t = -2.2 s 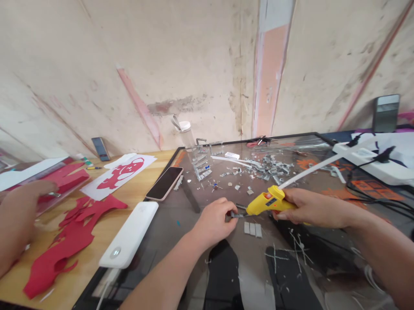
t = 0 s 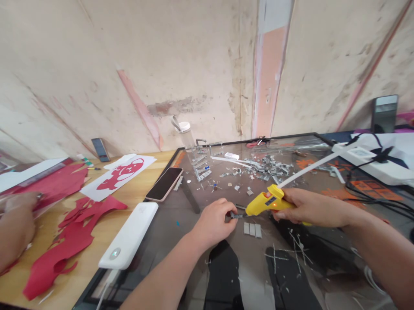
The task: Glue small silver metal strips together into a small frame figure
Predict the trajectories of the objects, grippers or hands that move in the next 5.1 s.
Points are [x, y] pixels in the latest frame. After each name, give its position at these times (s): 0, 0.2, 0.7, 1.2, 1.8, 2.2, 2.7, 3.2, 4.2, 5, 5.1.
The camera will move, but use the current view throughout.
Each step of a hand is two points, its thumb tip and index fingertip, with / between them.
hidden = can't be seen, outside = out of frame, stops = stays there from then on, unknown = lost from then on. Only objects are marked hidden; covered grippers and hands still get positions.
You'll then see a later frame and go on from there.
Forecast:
yellow hot glue gun: [270, 199] [271, 199] [271, 200] [270, 199] [271, 199] [271, 198] [269, 197] [269, 200] hidden [316, 182] [316, 182]

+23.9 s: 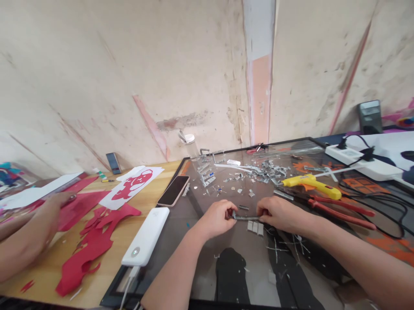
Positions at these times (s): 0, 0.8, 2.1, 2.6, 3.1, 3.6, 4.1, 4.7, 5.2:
left hand: [232, 220]/[238, 214] [231, 218]/[236, 212] [232, 219]/[236, 214] [233, 219]/[238, 214] [234, 219]/[237, 214] [235, 221]/[238, 211] [238, 221]/[239, 206] [255, 232]/[258, 225] [261, 245]/[260, 236]
right hand: [265, 218]/[262, 220] [260, 216]/[258, 219] [261, 216]/[259, 219] [260, 216]/[259, 219] [263, 205]/[261, 209] [260, 197]/[248, 193] [264, 193]/[257, 191] [260, 191]/[260, 191] [261, 190]/[258, 189]

